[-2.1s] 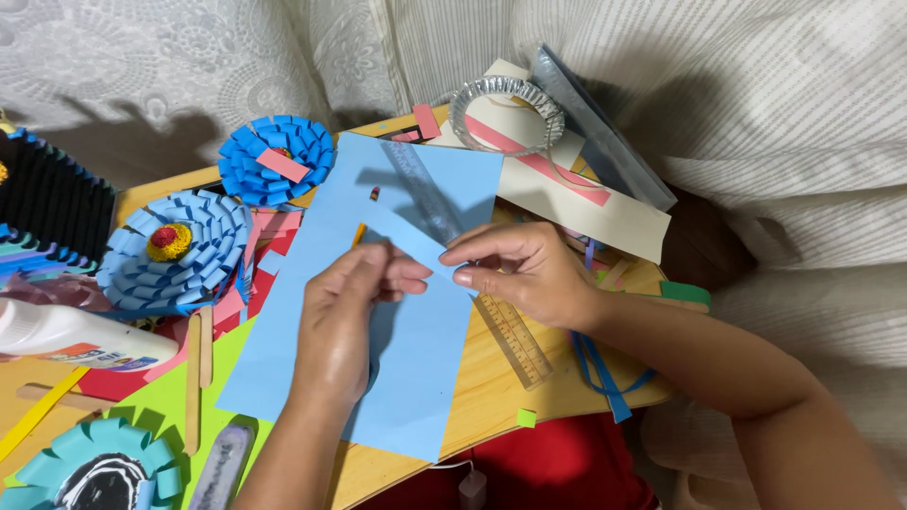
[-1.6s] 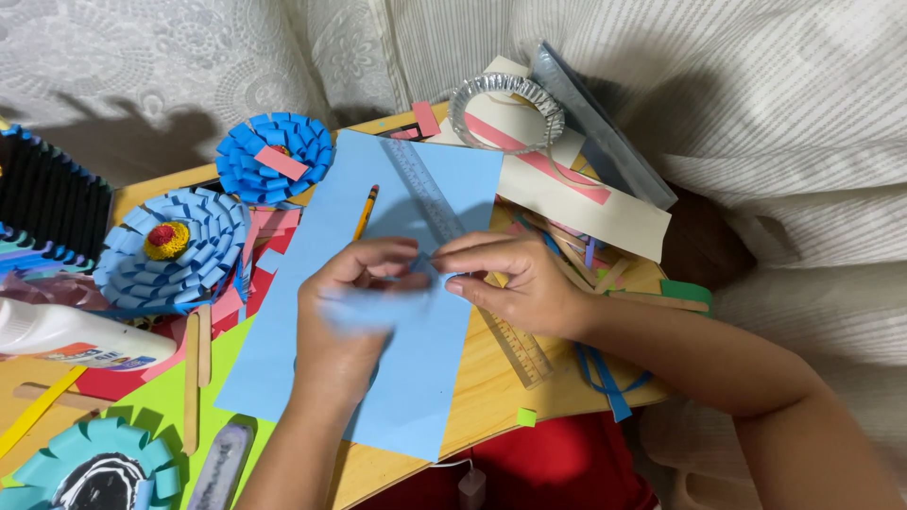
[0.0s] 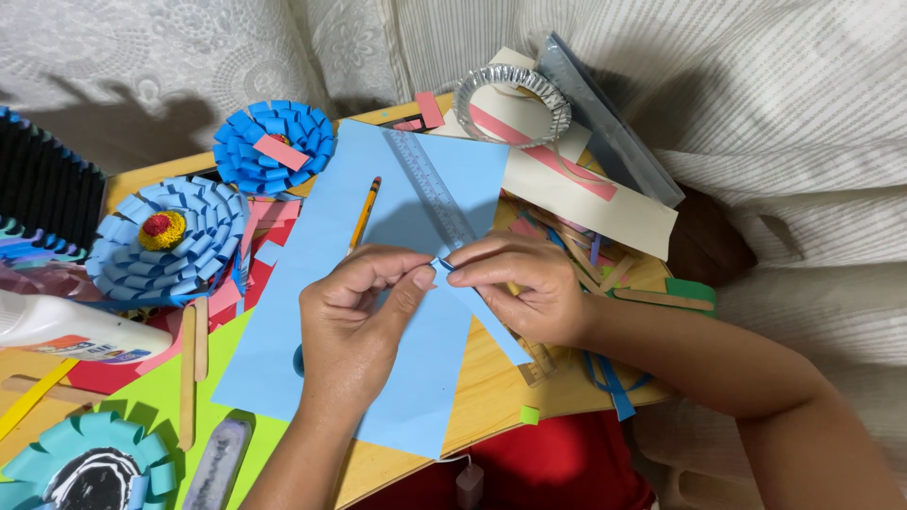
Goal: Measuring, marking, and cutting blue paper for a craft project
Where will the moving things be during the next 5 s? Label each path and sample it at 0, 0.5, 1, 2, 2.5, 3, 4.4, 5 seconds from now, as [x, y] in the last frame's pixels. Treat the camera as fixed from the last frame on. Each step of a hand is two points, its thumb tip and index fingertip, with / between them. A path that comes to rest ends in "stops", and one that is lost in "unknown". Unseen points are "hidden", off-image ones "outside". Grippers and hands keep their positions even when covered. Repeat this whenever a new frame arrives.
light blue paper strip: [479, 312] [485, 315] [484, 317] [473, 329] [471, 321] [454, 319] [424, 285] [427, 278]
left hand: [430, 269]/[431, 257] [428, 268]/[433, 262] [426, 268]/[430, 270] [415, 260]/[421, 272] [427, 266]/[430, 275] [407, 261]/[410, 275] [396, 255]/[404, 265] [406, 261]/[408, 266]
right hand: [465, 275]/[449, 278] [466, 276]/[446, 273] [462, 279]/[443, 277] [459, 261]/[451, 268] [454, 297]/[454, 291] [460, 302]/[449, 306] [446, 301]/[451, 282] [448, 295]/[450, 277]

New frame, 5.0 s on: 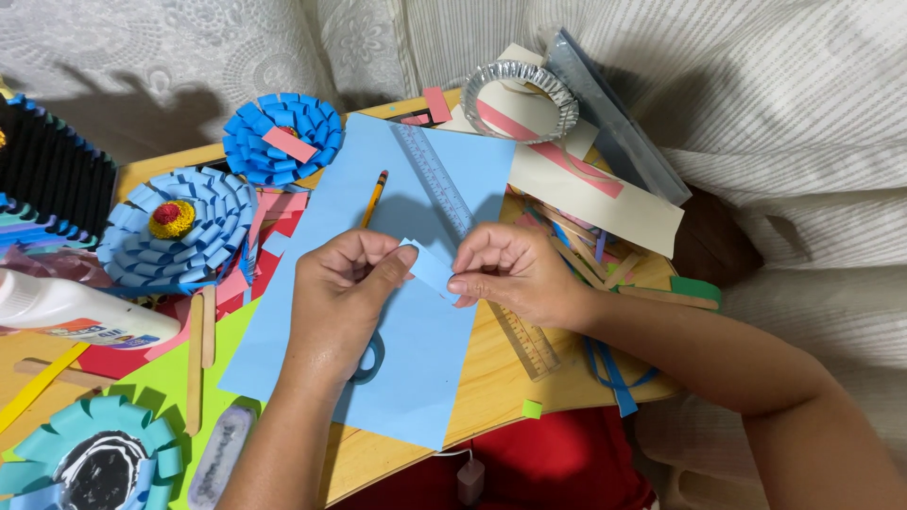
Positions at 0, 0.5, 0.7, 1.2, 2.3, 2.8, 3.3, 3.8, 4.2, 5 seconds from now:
light blue paper strip: [431, 271] [433, 269] [435, 266] [431, 277] [436, 271] [436, 272] [437, 271] [433, 271] [415, 258] [433, 260]
left hand: [410, 252]/[412, 258] [396, 251]/[408, 252] [412, 260]/[412, 250] [412, 259]/[414, 253] [414, 258]/[418, 252] [420, 258]/[423, 258] [411, 254]/[421, 258] [404, 256]/[413, 257] [379, 248]/[389, 244] [387, 238]/[406, 244]
right hand: [451, 288]/[454, 271] [455, 286]/[457, 269] [454, 286]/[455, 270] [455, 292]/[450, 270] [452, 289]/[461, 274] [451, 284]/[439, 268] [453, 282]/[438, 263] [451, 292]/[436, 224] [455, 288]/[437, 234] [444, 294]/[472, 305]

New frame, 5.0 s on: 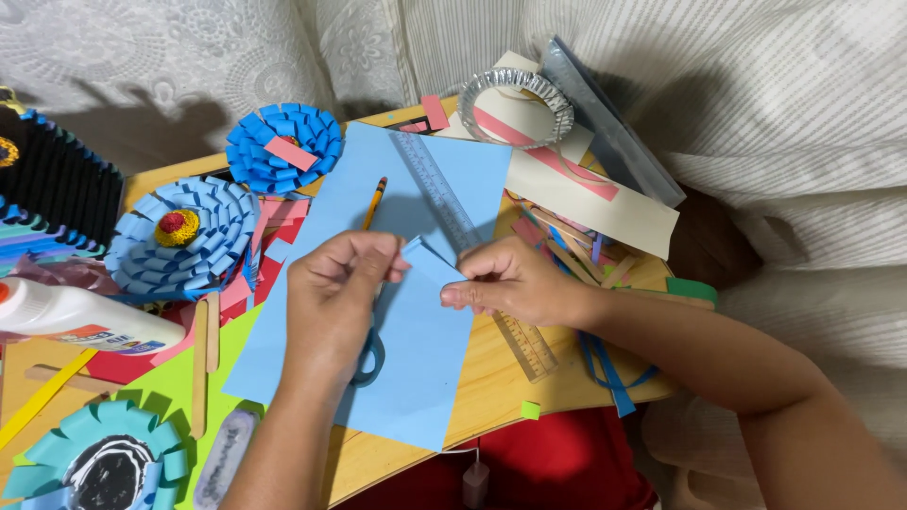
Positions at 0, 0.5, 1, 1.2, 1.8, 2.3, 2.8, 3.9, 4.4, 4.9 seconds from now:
light blue paper strip: [432, 265] [432, 285] [422, 333] [422, 333] [428, 328] [426, 312] [424, 298] [453, 262] [437, 240] [445, 223]
teal-handled scissors: [371, 340] [371, 340] [371, 340] [371, 340] [371, 340] hidden hidden [399, 301] [447, 289] [457, 275]
left hand: [388, 244]/[406, 249] [428, 266]/[423, 250] [409, 304]/[412, 301] [403, 314]/[407, 315] [399, 322]/[406, 322] [395, 280]/[405, 290] [403, 250]/[410, 266] [405, 301]/[388, 303] [437, 325]/[415, 298] [446, 329]/[417, 296]
right hand: [444, 298]/[471, 308] [452, 281]/[436, 258] [452, 273]/[433, 259] [449, 274]/[433, 265] [442, 292]/[429, 280] [442, 289]/[426, 260] [443, 291]/[432, 236] [465, 268]/[441, 240] [458, 239]/[427, 243] [474, 224]/[438, 226]

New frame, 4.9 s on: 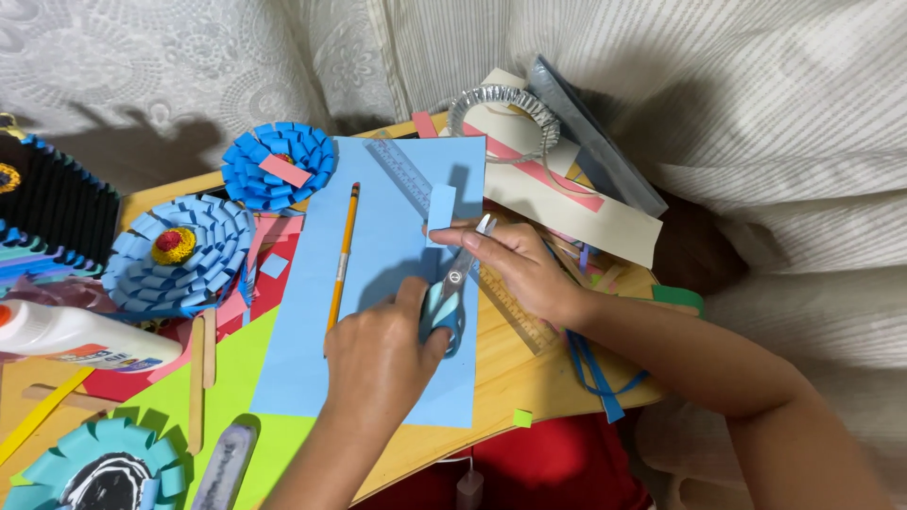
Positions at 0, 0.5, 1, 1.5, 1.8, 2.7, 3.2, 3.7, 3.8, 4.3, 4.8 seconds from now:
light blue paper strip: [439, 234] [477, 270] [464, 287] [463, 290] [462, 291] [461, 292] [460, 293] [465, 308] [482, 329] [484, 303] [470, 286]
teal-handled scissors: [452, 283] [385, 298] [410, 304] [411, 304] [411, 304] [411, 305] [409, 306] [401, 316] [397, 319] [386, 313] [391, 322]
left hand: [443, 336]/[414, 304] [338, 363]/[361, 299] [358, 368]/[390, 296] [364, 368]/[392, 295] [365, 368]/[389, 294] [365, 366]/[391, 298] [358, 364]/[387, 305] [349, 372]/[386, 351] [343, 376]/[383, 360] [337, 376]/[369, 336] [343, 384]/[368, 330]
right hand: [467, 233]/[433, 236] [465, 259]/[459, 227] [454, 289]/[439, 264] [450, 293]/[436, 269] [449, 294]/[438, 271] [448, 293]/[436, 269] [446, 294]/[433, 272] [447, 302]/[428, 271] [449, 306]/[438, 267] [455, 286]/[448, 262] [463, 284]/[460, 263]

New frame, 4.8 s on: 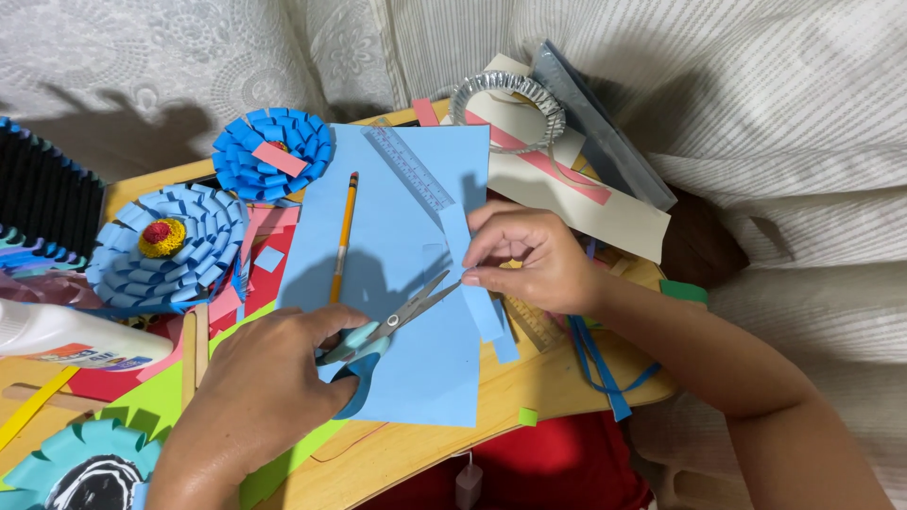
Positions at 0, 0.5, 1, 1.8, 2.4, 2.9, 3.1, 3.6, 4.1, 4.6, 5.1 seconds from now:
light blue paper strip: [473, 283] [469, 302] [468, 306] [467, 307] [467, 310] [471, 320] [481, 328] [484, 289] [514, 303] [516, 303] [514, 248]
teal-handled scissors: [391, 322] [404, 322] [407, 321] [408, 320] [408, 320] [406, 323] [406, 326] [391, 322] [420, 320] [416, 322] [410, 316]
left hand: [341, 386]/[366, 329] [357, 382]/[383, 329] [360, 381]/[385, 325] [361, 379]/[386, 325] [357, 376]/[386, 329] [349, 377]/[388, 339] [346, 383]/[383, 351] [339, 387]/[367, 325] [374, 382]/[398, 316] [370, 385]/[394, 318] [364, 379]/[387, 315]
right hand: [465, 281]/[462, 260] [461, 302]/[446, 275] [459, 309]/[442, 281] [459, 310]/[439, 285] [460, 311]/[440, 284] [457, 311]/[436, 282] [457, 311]/[435, 280] [465, 258]/[467, 249] [471, 235]/[442, 234] [548, 326]/[533, 293] [503, 270]/[499, 262]

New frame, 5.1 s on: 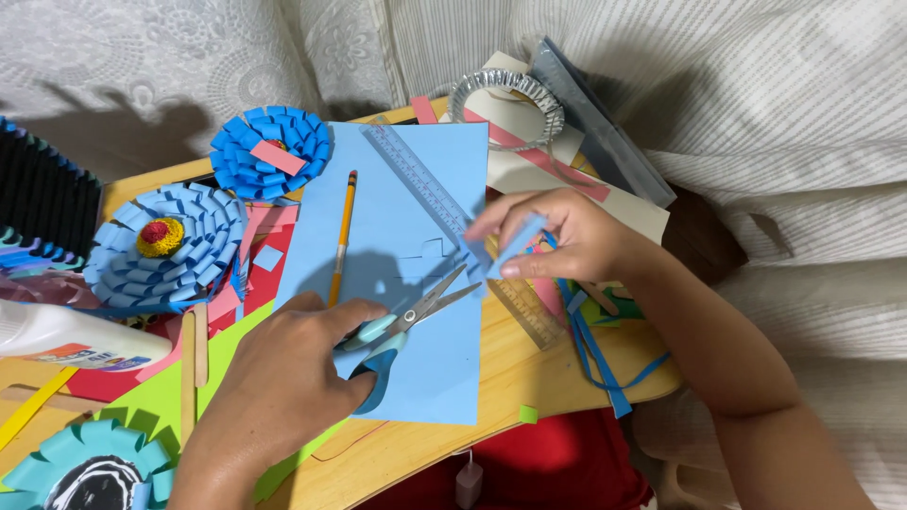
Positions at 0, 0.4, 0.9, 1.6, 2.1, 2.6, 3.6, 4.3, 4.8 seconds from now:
light blue paper strip: [513, 249] [496, 264] [452, 242] [440, 263] [438, 266] [438, 266] [437, 269] [476, 297] [456, 244]
left hand: [362, 382]/[385, 317] [359, 380]/[384, 316] [362, 376]/[385, 311] [371, 380]/[394, 313] [372, 381]/[392, 315] [372, 381]/[393, 313] [366, 375]/[392, 319] [344, 379]/[377, 340] [350, 379]/[386, 335]
right hand: [502, 272]/[498, 263] [484, 237]/[497, 213] [473, 283]/[459, 250] [460, 298]/[443, 271] [461, 302]/[441, 275] [461, 302]/[441, 274] [459, 302]/[439, 276] [476, 277]/[465, 279] [468, 283]/[457, 205]

